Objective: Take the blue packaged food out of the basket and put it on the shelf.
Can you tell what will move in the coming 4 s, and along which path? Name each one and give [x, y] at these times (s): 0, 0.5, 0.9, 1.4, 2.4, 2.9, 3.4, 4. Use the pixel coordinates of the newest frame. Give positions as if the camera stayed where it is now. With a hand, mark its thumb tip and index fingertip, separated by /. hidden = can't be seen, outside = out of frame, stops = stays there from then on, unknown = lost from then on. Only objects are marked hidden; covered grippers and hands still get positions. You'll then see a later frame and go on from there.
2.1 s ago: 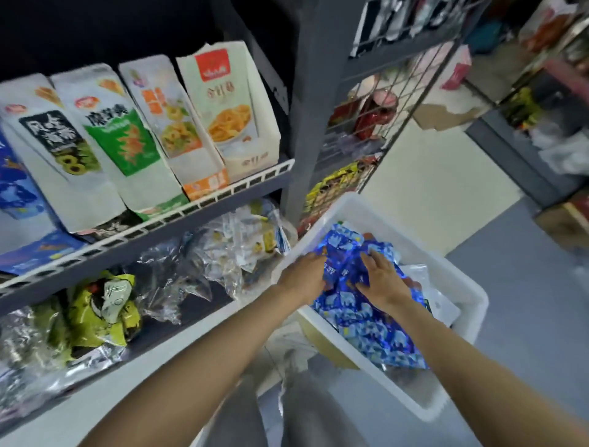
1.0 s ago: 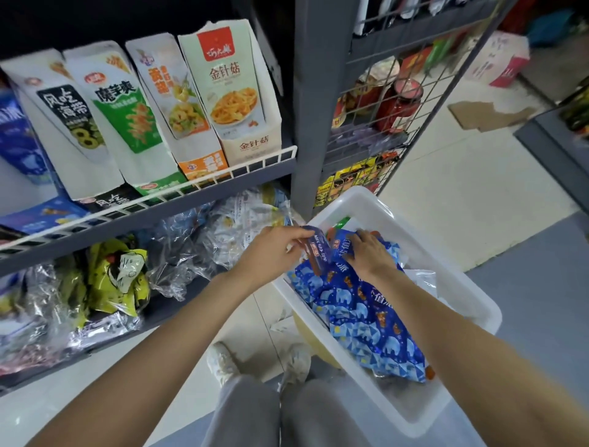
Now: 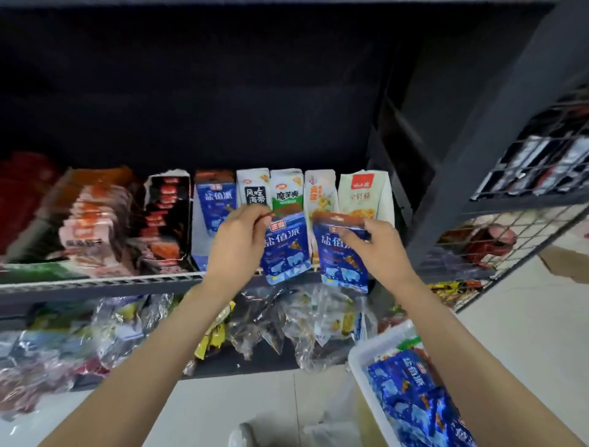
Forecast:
blue snack packet: [285, 244] [201, 193] [212, 196] [210, 210] hidden hidden hidden hidden
blue snack packet: [341, 253] [257, 202] [246, 200] [215, 189] [211, 210] [222, 211] stops
left hand: [264, 215]/[268, 214] [181, 159]/[191, 159] [201, 167]/[207, 168] [194, 184]/[204, 167] [198, 193]/[203, 178] [347, 289]/[352, 288] [398, 380]/[420, 360] [396, 383]/[428, 354]
right hand: [338, 227]/[337, 226] [257, 176]/[259, 171] [251, 174]/[249, 168] [221, 171]/[224, 167] [225, 194]/[224, 175] [375, 313]/[371, 301] [424, 406]/[447, 380] [427, 419]/[447, 379]

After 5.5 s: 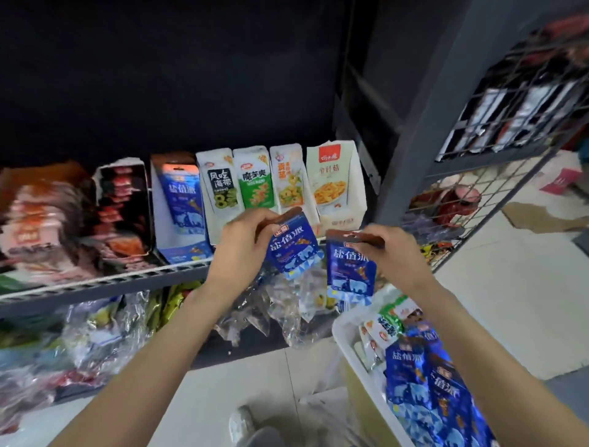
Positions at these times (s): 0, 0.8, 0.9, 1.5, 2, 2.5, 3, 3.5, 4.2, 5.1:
blue snack packet: [294, 245] [166, 197] [170, 202] [172, 207] [161, 225] hidden hidden hidden hidden hidden
blue snack packet: [351, 267] [208, 179] [209, 181] [195, 184] [173, 194] [184, 215] [187, 220] stops
blue snack packet: hidden hidden hidden hidden hidden hidden hidden [411, 375] [412, 381] [419, 387]
blue snack packet: hidden hidden hidden hidden hidden hidden hidden hidden [447, 402] [461, 393]
left hand: [273, 223]/[275, 218] [165, 166]/[174, 164] [170, 174]/[179, 172] [169, 179]/[177, 167] [143, 189]/[132, 152] [144, 182]/[139, 156] [301, 265]/[308, 256] [404, 376]/[403, 338] [416, 390]/[411, 334] [419, 354]/[414, 341]
right hand: [355, 244]/[357, 243] [210, 149]/[214, 150] [209, 151]/[214, 152] [194, 155]/[201, 156] [173, 167]/[172, 166] [181, 188]/[179, 170] [335, 270]/[332, 261] [437, 375]/[443, 349] [453, 376]/[455, 360] [474, 370]/[473, 367]

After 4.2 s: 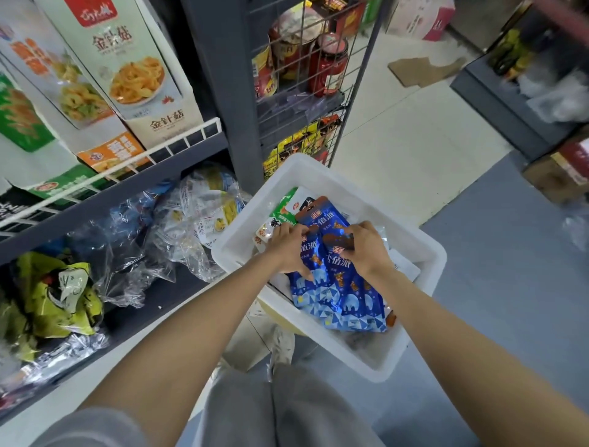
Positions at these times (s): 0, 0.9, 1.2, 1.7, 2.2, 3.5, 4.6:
blue snack packet: [311, 269] [318, 272] [310, 263] [131, 206] outside outside hidden
blue snack packet: [343, 275] [351, 263] [345, 251] [214, 183] outside outside outside
left hand: [315, 276]/[305, 225] [313, 242]/[306, 232] [302, 232]/[296, 218] [106, 168]/[107, 157] outside outside outside/[6, 154]
right hand: [345, 250]/[346, 234] [360, 237]/[358, 235] [350, 227]/[349, 226] [216, 161]/[210, 161] outside outside [92, 174]/[83, 161]

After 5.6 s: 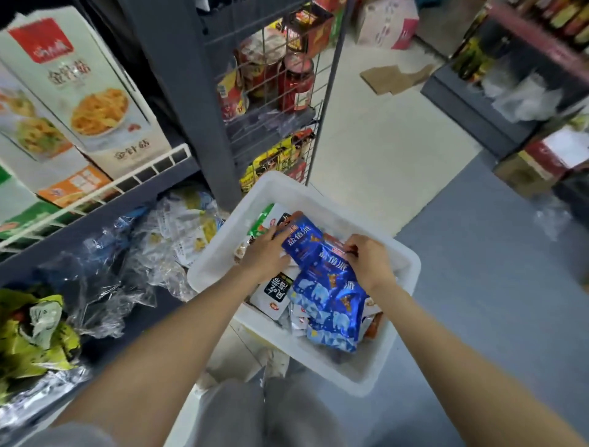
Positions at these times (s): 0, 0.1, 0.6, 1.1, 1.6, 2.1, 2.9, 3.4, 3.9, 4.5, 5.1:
blue snack packet: [303, 241] [301, 237] [287, 228] [114, 235] outside outside outside hidden hidden hidden hidden
blue snack packet: [322, 276] [323, 263] [324, 247] [232, 211] outside outside outside outside outside stops
blue snack packet: [338, 319] [338, 319] [338, 319] [338, 319] [338, 319] [338, 319] [338, 319] [338, 319] [338, 319] [338, 319] [345, 304]
left hand: [293, 255]/[289, 224] [292, 249]/[284, 216] [265, 220]/[264, 219] [58, 199]/[68, 190] outside outside outside outside [4, 249]/[13, 218] [302, 291]/[296, 252] [344, 267]/[340, 246]
right hand: [352, 252]/[347, 252] [353, 244]/[349, 243] [353, 229]/[351, 228] [248, 186]/[241, 186] outside outside outside outside [92, 219]/[85, 207] [329, 299]/[341, 257] [356, 275]/[359, 259]

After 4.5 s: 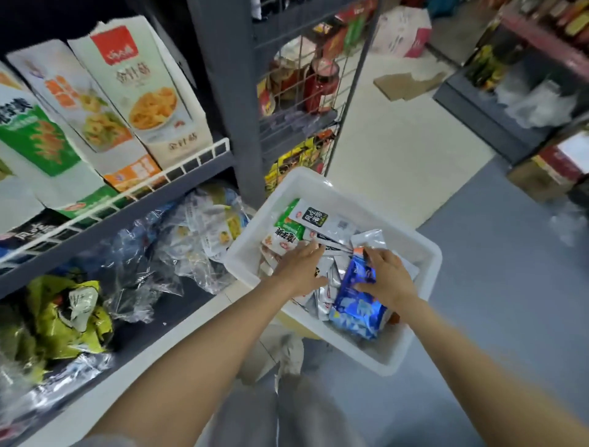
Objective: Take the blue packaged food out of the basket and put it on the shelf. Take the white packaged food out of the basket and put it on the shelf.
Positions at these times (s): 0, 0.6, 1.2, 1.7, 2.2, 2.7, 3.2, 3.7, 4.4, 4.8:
blue snack packet: [359, 295] [373, 286] [327, 220] [31, 164] outside outside outside stops
blue snack packet: hidden hidden [350, 291] [233, 184] outside outside outside outside stops
left hand: [328, 277]/[322, 242] [368, 255]/[365, 236] [306, 211]/[307, 208] [59, 143]/[59, 143] outside outside outside outside [148, 208]/[155, 187] [303, 266]/[299, 241]
right hand: [354, 285]/[365, 247] [379, 263]/[382, 249] [369, 265]/[377, 269] [230, 171]/[234, 175] outside outside outside outside [181, 201]/[180, 196] [330, 265]/[342, 236]

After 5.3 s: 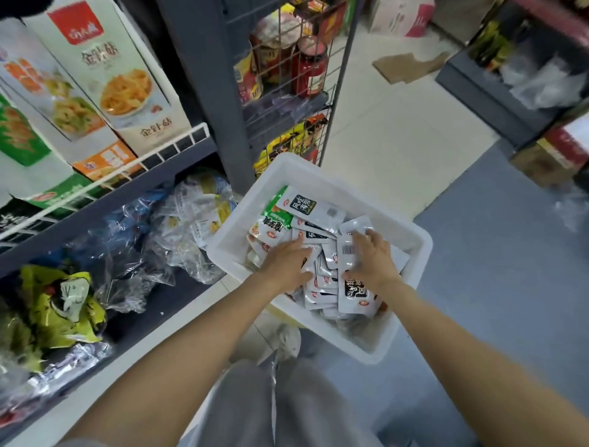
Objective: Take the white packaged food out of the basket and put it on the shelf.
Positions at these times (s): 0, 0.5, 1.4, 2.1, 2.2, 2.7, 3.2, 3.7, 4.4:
white kelp snack packet: hidden [345, 263] [175, 198] outside outside outside outside hidden hidden
white kelp snack packet: hidden [371, 258] [268, 208] outside outside outside outside outside outside
left hand: [314, 272]/[312, 243] [334, 289]/[347, 243] [142, 180]/[152, 167] outside outside outside outside outside [80, 167]/[87, 149]
right hand: [342, 274]/[353, 229] [364, 262]/[374, 228] [284, 177]/[284, 178] outside outside outside outside outside [163, 168]/[154, 161]

